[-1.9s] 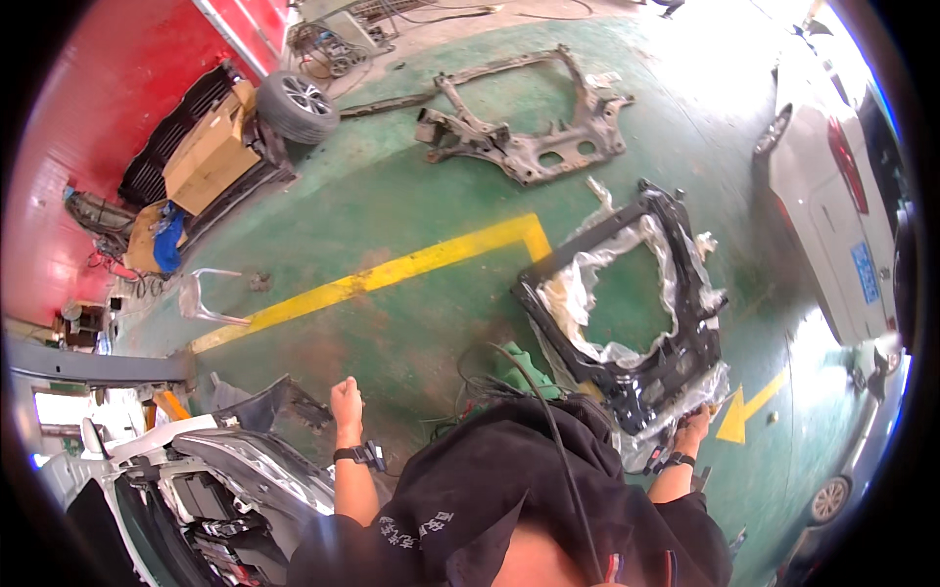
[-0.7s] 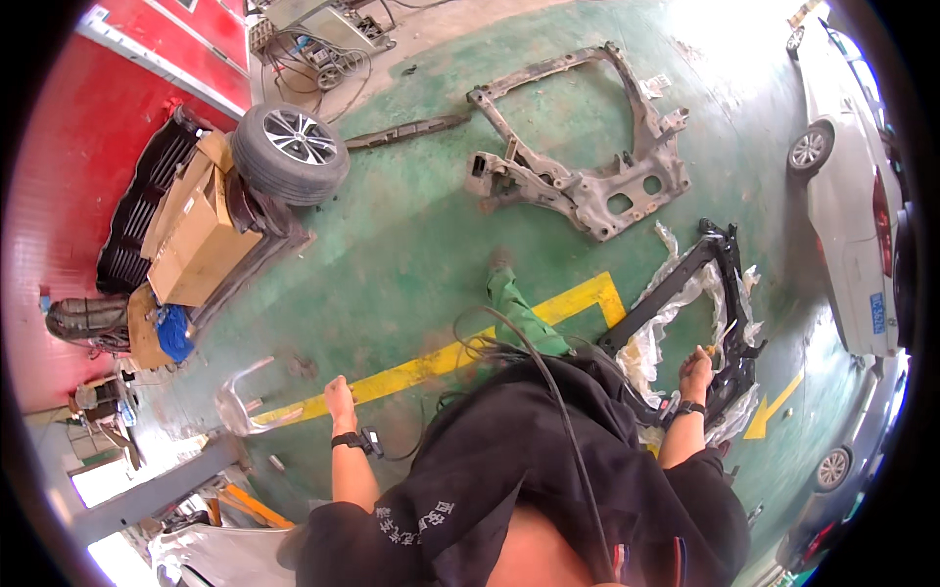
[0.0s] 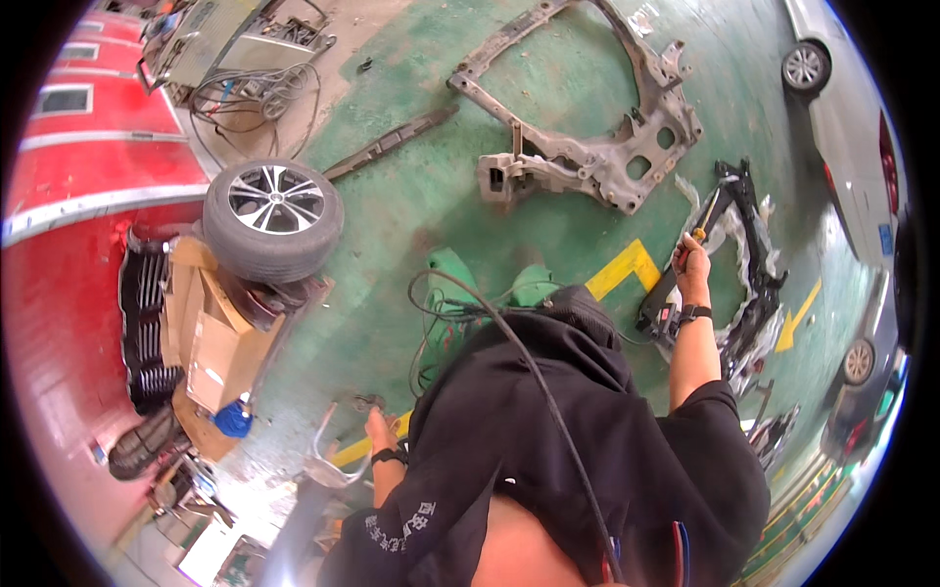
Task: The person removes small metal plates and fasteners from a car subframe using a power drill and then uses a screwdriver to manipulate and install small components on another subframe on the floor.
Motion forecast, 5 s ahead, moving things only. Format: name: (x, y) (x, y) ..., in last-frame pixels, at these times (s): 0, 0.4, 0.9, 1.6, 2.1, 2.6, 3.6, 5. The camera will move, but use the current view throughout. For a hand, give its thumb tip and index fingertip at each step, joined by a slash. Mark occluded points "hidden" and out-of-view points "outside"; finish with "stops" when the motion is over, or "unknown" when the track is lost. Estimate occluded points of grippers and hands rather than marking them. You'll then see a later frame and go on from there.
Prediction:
red and yellow screwdriver: (699, 233) (652, 307) (615, 281) (579, 285) (492, 377) (477, 359) (534, 292) (527, 127)
left hand: (374, 404)/(382, 408) (275, 294)/(280, 301) (258, 220)/(261, 229) (267, 120)/(267, 131) (300, 92)/(298, 100) (292, 97)/(289, 108) (283, 90)/(280, 103) (464, 95)/(468, 88)
right hand: (686, 236)/(685, 243) (642, 302)/(639, 308) (600, 274)/(598, 280) (566, 275)/(561, 281) (487, 360)/(480, 363) (473, 346)/(465, 349) (523, 281)/(516, 285) (521, 129)/(526, 133)

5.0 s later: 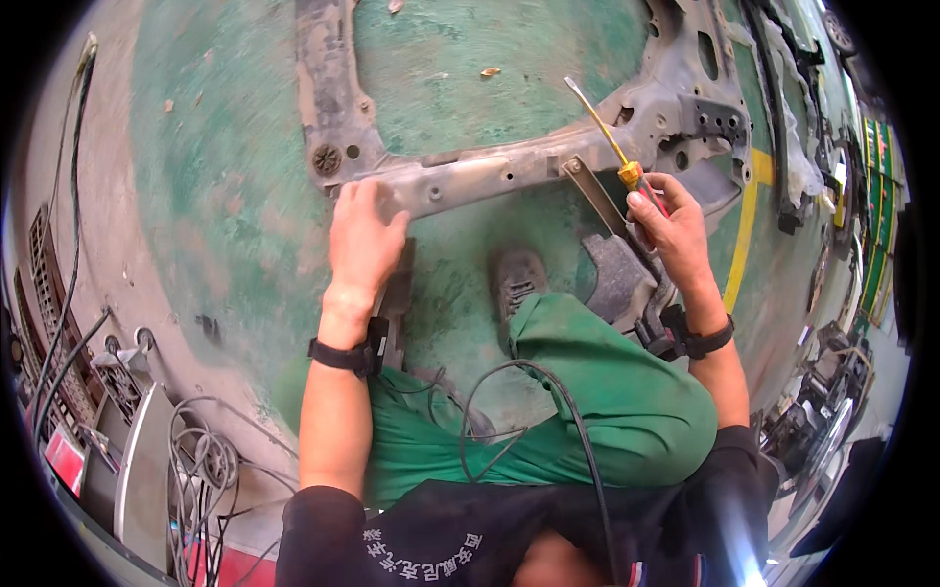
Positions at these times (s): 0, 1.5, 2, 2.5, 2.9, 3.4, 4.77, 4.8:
red and yellow screwdriver: (630, 173) (416, 155) (402, 162) (389, 135) (418, 129) (396, 102) (404, 103) (404, 104)
round ribbed rubber plug: (326, 158) (326, 158) (322, 161) (318, 155) (297, 157) (285, 153) (251, 198) (249, 197)
left hand: (400, 213)/(387, 190) (327, 189)/(312, 168) (341, 170)/(320, 151) (340, 160)/(324, 147) (313, 162)/(304, 141) (311, 165)/(297, 132) (252, 168)/(273, 181) (250, 170)/(271, 183)
right hand: (634, 196)/(636, 187) (434, 156)/(440, 142) (423, 170)/(428, 154) (411, 139)/(423, 126) (437, 132)/(442, 117) (414, 119)/(418, 106) (399, 125)/(406, 122) (397, 125)/(405, 123)

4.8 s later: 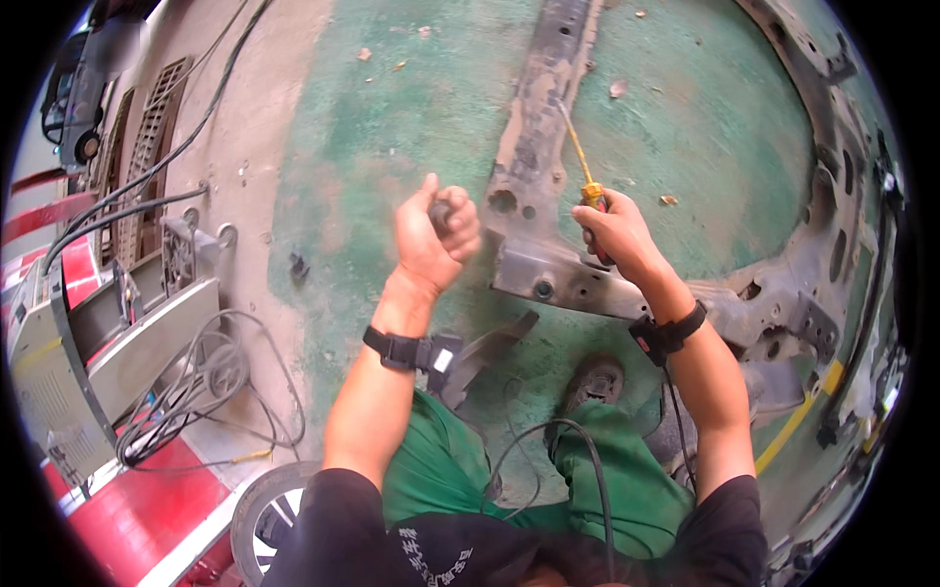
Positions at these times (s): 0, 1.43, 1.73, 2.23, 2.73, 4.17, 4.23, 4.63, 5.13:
red and yellow screwdriver: (592, 192) hidden (739, 7) outside outside (603, 19) (602, 9) outside (826, 33)
round ribbed rubber plug: (439, 213) hidden hidden outside outside outside outside outside outside

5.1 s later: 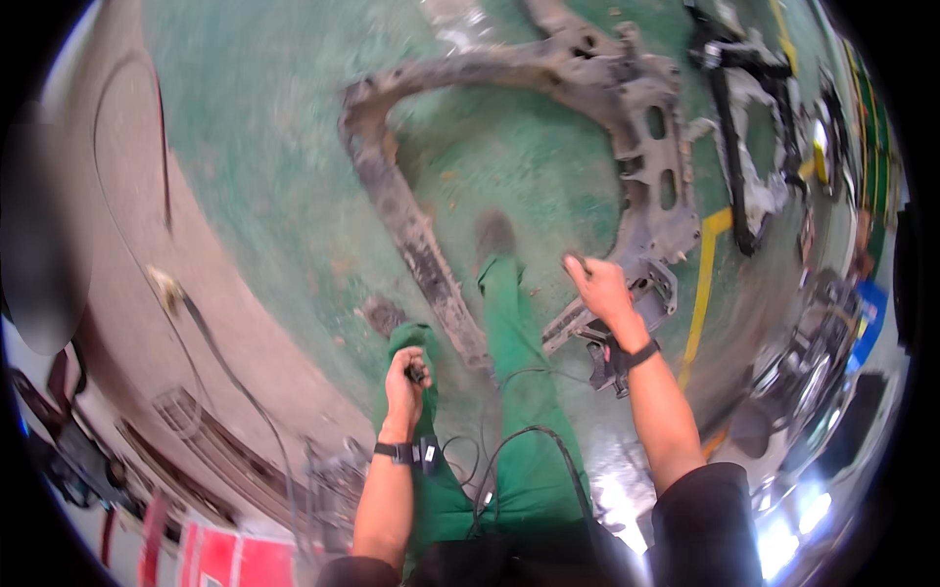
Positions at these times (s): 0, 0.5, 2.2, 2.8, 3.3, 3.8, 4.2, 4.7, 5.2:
red and yellow screwdriver: (585, 267) (756, 407) (888, 264) (848, 229) (801, 202) (774, 177) (756, 193) (764, 176) (761, 163)
round ribbed rubber plug: (414, 373) (498, 368) hidden hidden hidden hidden hidden hidden hidden
round ribbed rubber plug: hidden hidden hidden (882, 244) (842, 190) (781, 152) (740, 146) (727, 125) (720, 128)
left hand: (406, 352)/(419, 351) (514, 337)/(519, 327) (887, 273)/(886, 259) (851, 232)/(846, 230) (802, 198)/(799, 200) (776, 172)/(772, 173) (758, 187)/(755, 190) (765, 176)/(762, 175) (761, 160)/(757, 161)
right hand: (567, 261)/(583, 274) (761, 403)/(738, 421) unknown

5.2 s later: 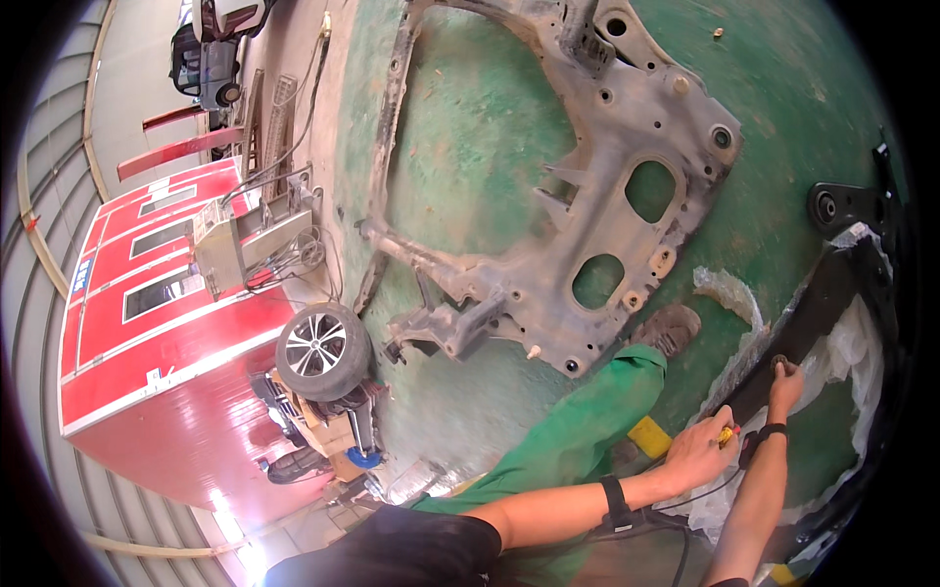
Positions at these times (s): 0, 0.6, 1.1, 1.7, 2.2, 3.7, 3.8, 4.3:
red and yellow screwdriver: (726, 434) (730, 432) (720, 427) (708, 432) (678, 458) (657, 483) stops
round ribbed rubber plug: hidden hidden hidden hidden (676, 486) (637, 468) stops
left hand: (731, 433)/(725, 423) (736, 432)/(729, 422) (728, 429)/(723, 423) (724, 426)/(718, 425) (682, 455)/(677, 454) (665, 483)/(659, 479) stops
right hand: (782, 361)/(786, 363) (777, 361)/(793, 367) (770, 349)/(784, 354) (778, 359)/(790, 368) (663, 468)/(672, 465) (637, 458)/(633, 449) (638, 458)/(634, 450) (640, 455)/(620, 450)

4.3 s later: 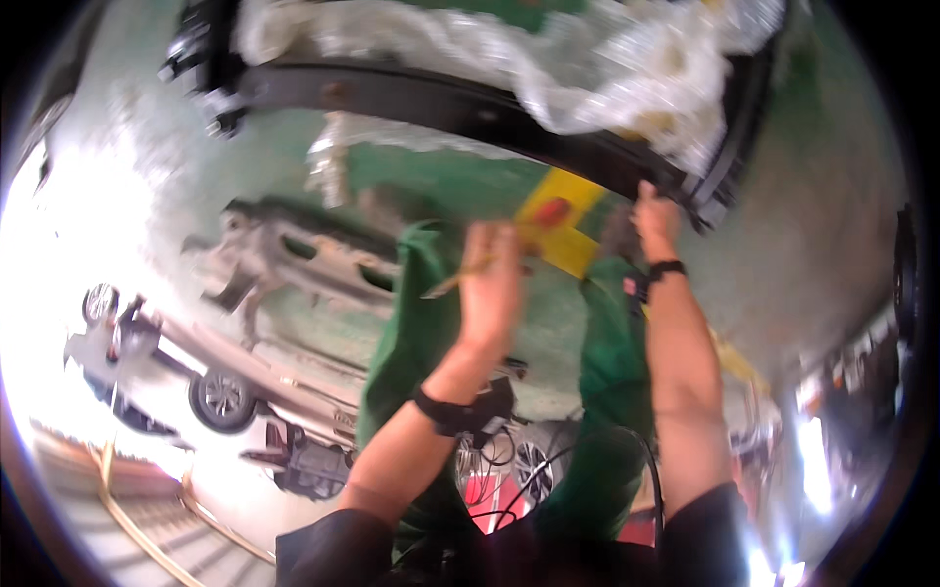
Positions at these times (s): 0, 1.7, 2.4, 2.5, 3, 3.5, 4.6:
red and yellow screwdriver: (521, 235) outside hidden hidden hidden hidden (848, 477)
round ribbed rubber plug: (646, 188) (655, 210) stops
left hand: (507, 228)/(518, 232) (318, 505)/(318, 488) (521, 487)/(518, 481) (515, 490)/(511, 484) (516, 494)/(510, 488) (568, 502)/(561, 497) (571, 510)/(571, 508)
right hand: (645, 181)/(639, 211) outside unknown

